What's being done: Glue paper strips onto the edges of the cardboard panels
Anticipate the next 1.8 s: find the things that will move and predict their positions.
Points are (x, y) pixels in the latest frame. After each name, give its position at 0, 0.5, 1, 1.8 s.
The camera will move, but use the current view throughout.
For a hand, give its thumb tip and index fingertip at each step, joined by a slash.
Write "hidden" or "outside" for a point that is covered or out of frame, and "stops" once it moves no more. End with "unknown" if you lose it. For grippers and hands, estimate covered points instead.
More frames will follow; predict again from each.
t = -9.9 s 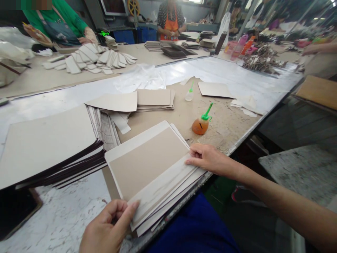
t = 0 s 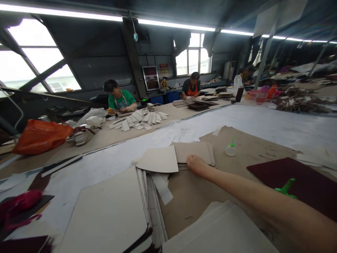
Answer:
brown cardboard panel: (193, 152) (191, 174) outside outside

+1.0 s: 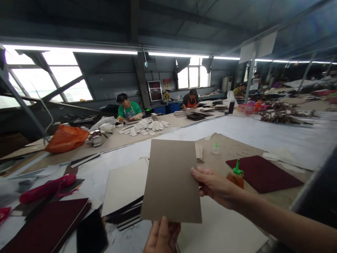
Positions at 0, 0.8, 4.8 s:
brown cardboard panel: (173, 181) (194, 219) (210, 238)
left hand: (163, 214)/(163, 214) (167, 235)/(169, 230) unknown
right hand: (190, 171)/(186, 180) (230, 199)/(233, 203) (245, 219)/(258, 230)

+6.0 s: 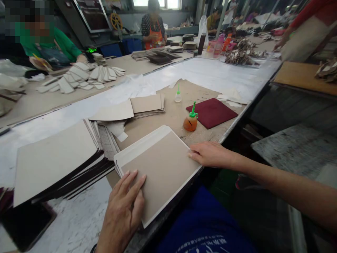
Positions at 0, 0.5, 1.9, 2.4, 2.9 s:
brown cardboard panel: (160, 172) (161, 171) (159, 162) (156, 163) (153, 165)
white paper strip: (118, 131) (118, 131) (118, 131) (112, 129) (99, 147)
right hand: (190, 154)/(195, 157) (189, 155)/(195, 157) (137, 165)/(133, 156) (122, 135)/(122, 135) (107, 137)/(117, 139)

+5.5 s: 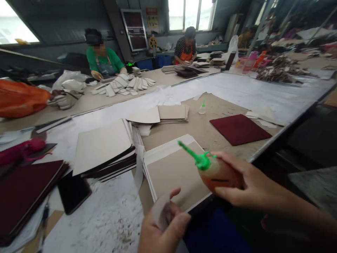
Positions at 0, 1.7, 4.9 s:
amber glue bottle with green nozzle: (219, 175) (215, 216) (224, 135)
right hand: (215, 187)/(206, 158) (216, 231)/(208, 196) (219, 138)/(221, 131)

